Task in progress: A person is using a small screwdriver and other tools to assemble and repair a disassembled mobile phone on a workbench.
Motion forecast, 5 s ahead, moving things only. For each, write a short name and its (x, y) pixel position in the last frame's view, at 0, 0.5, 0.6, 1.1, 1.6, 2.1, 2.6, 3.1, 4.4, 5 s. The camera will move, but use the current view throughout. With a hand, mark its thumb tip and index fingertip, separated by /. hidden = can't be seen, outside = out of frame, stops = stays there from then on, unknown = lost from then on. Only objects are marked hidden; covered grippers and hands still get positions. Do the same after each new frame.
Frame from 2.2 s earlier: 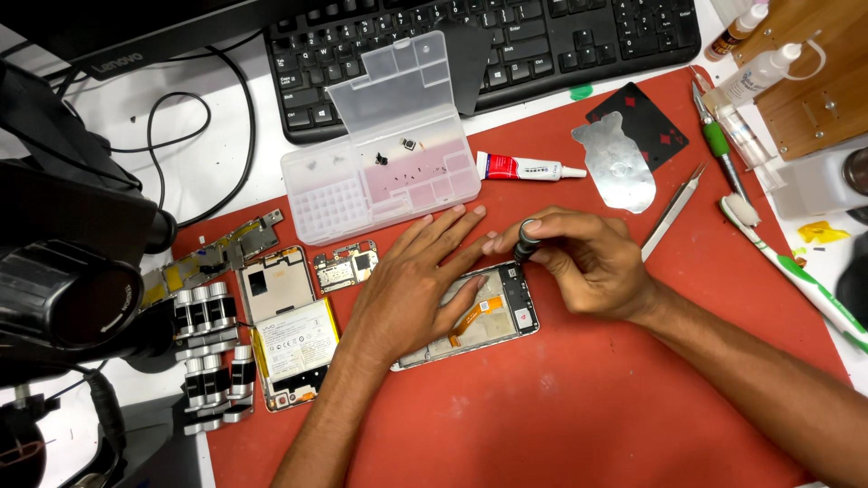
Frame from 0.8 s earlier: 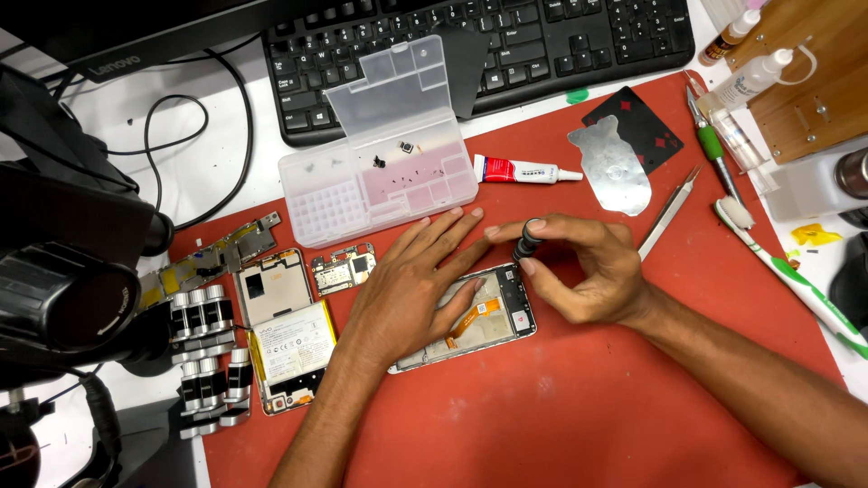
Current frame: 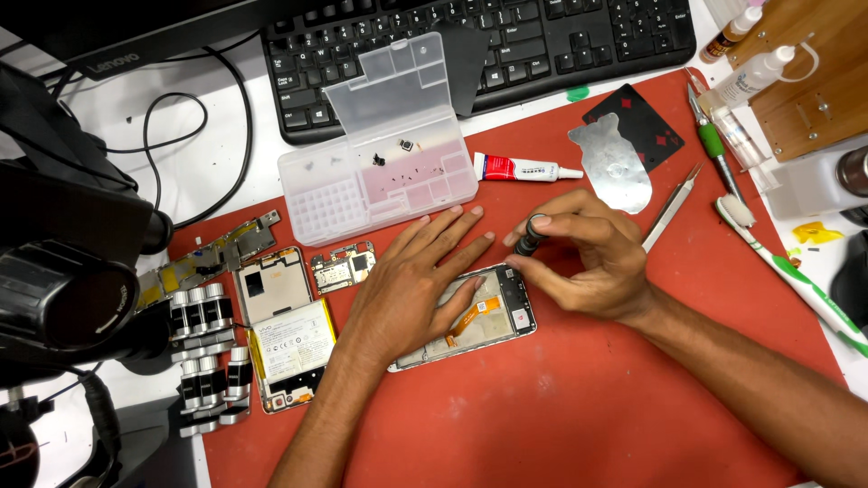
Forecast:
small dark precision screwdriver: (528, 241) (527, 241) (527, 242) (525, 245) (526, 245) (528, 234) (528, 233) (537, 221) (477, 155) (493, 142)
left hand: (479, 282)/(494, 239) (480, 282)/(492, 242) (480, 281)/(492, 241) (478, 282)/(493, 239) (478, 281)/(493, 238) (480, 280)/(491, 241) (480, 280)/(491, 241) (479, 279)/(492, 239) (422, 219)/(416, 180) (426, 223)/(416, 183)
right hand: (511, 261)/(535, 223) (513, 259)/(528, 215) (516, 261)/(531, 217) (512, 262)/(526, 232) (512, 267)/(528, 231) (526, 245)/(533, 202) (527, 246)/(534, 204) (533, 239)/(556, 182) (458, 162)/(526, 123) (480, 147)/(546, 103)

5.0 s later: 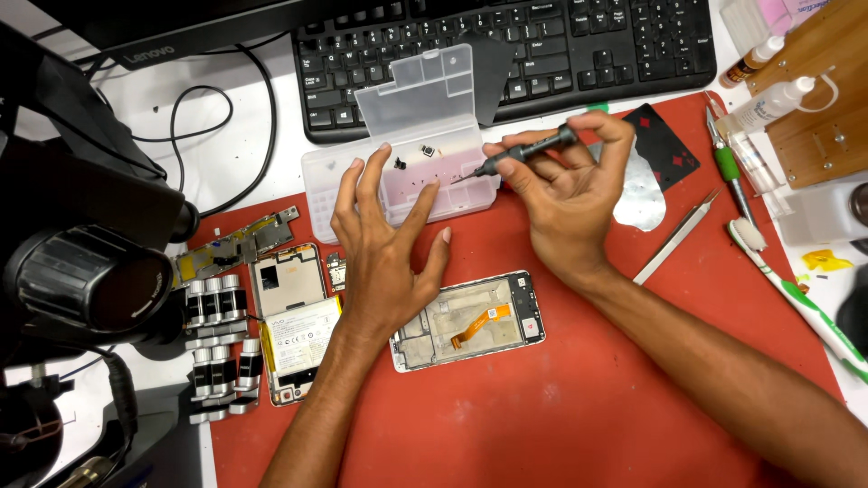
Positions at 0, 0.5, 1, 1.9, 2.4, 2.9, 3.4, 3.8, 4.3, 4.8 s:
small dark precision screwdriver: (517, 155) (578, 158) (554, 243) (533, 272) (535, 283) (534, 289) (538, 286) (542, 288) (531, 289) (539, 289)
left hand: (443, 229)/(436, 189) (442, 228)/(446, 198) (490, 282)/(491, 268) (489, 296)/(505, 282) (499, 304)/(512, 286) (497, 301)/(516, 262) (504, 307)/(520, 255) (503, 307)/(521, 250) (503, 306)/(519, 251) (504, 309)/(511, 251)
right hand: (503, 159)/(571, 120) (597, 151)/(631, 87) (540, 263)/(578, 207) (519, 292)/(537, 254) (519, 304)/(534, 268) (521, 311)/(545, 276) (524, 306)/(554, 270) (530, 303)/(557, 271) (547, 293)/(551, 280) (527, 317)/(568, 275)

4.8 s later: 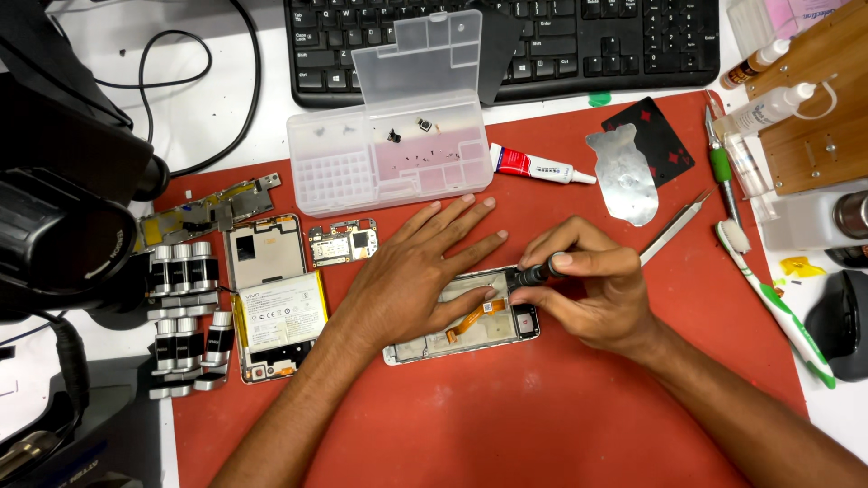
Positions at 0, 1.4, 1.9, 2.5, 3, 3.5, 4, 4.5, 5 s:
right hand: (517, 304)/(566, 263) (545, 272)/(538, 271) (512, 307)/(564, 260) (540, 275)/(546, 261) (512, 292)/(563, 249) (525, 307)/(546, 275) (514, 300)/(558, 265) (510, 322)/(537, 285) (545, 277)/(546, 272)

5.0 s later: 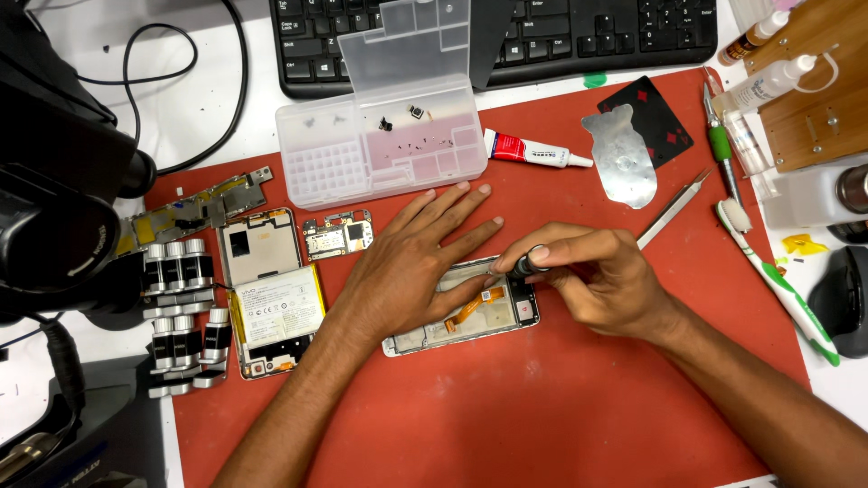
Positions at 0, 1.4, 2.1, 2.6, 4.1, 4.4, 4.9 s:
small dark precision screwdriver: (525, 267) (525, 263) (524, 259) (526, 253) (523, 260) (523, 250) (545, 221)
right hand: (541, 264)/(541, 258) (525, 272)/(541, 254) (528, 268)/(532, 245) (528, 264)/(541, 236) (508, 304)/(536, 247) (530, 260)/(536, 228) (534, 242)/(574, 186)

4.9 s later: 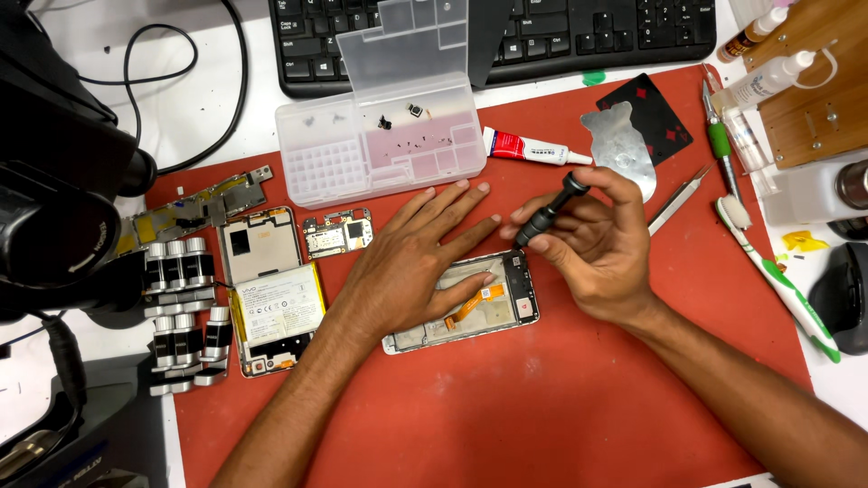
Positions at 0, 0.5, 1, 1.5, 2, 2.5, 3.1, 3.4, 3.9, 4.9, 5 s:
small dark precision screwdriver: (544, 218) (553, 164) (504, 124) (493, 130) (492, 132) (497, 131) (558, 221) (557, 238) (552, 234) (536, 259) (537, 255)
left hand: (491, 277)/(497, 217) (485, 262)/(470, 232) (438, 196)/(425, 149) (445, 199)/(425, 142) (445, 196)/(431, 148) (446, 195)/(428, 145) (497, 273)/(508, 244) (485, 292)/(514, 239) (485, 292)/(508, 231) (488, 291)/(500, 223) (488, 290)/(500, 222)
right hand: (533, 239)/(572, 183) (543, 176)/(613, 133) (492, 134)/(560, 107) (482, 144)/(546, 118) (480, 146)/(543, 122) (486, 143)/(551, 119) (546, 233)/(597, 186) (541, 252)/(586, 217) (537, 252)/(580, 206) (540, 263)/(548, 249) (549, 255)/(547, 241)

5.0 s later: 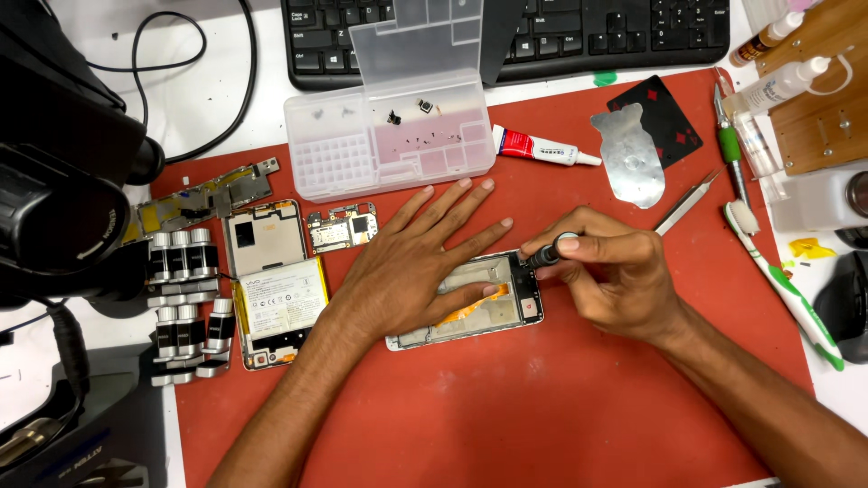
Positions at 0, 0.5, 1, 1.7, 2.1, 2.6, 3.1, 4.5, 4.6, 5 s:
right hand: (557, 255)/(559, 240) (538, 286)/(565, 253) (533, 266)/(575, 237) (544, 283)/(574, 235) (545, 258)/(579, 234) (530, 298)/(571, 246) (559, 261)/(561, 254) (543, 285)/(564, 260) (535, 289)/(567, 253) (559, 255)/(574, 243)

